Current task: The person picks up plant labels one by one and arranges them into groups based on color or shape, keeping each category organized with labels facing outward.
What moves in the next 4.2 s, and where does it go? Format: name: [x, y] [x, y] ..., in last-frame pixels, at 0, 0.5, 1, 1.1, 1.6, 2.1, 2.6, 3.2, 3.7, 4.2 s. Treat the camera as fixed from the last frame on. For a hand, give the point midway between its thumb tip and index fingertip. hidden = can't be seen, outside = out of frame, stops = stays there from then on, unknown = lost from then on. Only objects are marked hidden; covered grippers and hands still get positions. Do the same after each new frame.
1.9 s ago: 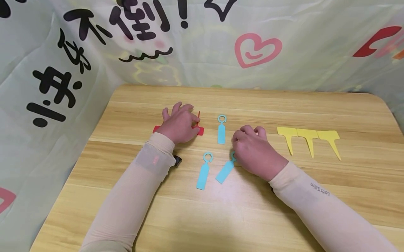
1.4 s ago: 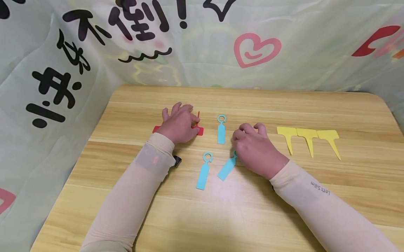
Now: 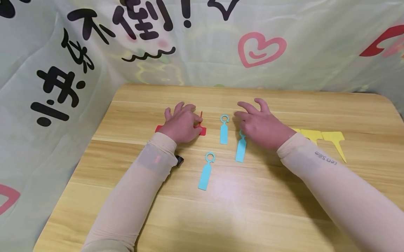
blue ring-top plant label: [242, 147] [241, 138] [238, 134] stops
right hand: [251, 130] [248, 122] [243, 118] [243, 118] [242, 115] [242, 116] [242, 115] [242, 115] [242, 117] [233, 122]

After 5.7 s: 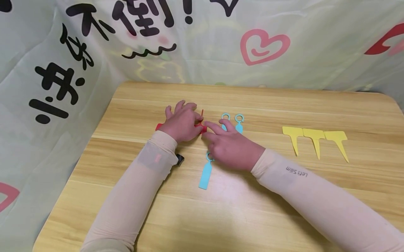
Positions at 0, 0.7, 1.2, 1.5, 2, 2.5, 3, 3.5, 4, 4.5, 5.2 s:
blue ring-top plant label: [207, 172] [211, 175] [213, 174] [214, 173] [219, 170] [227, 166] [236, 161] [245, 156] [254, 143] [254, 135] [254, 132]
right hand: [217, 152] [218, 150] [218, 149] [220, 148] [226, 148] [235, 144] [245, 141] [256, 135] [264, 127] [262, 120] [261, 118]

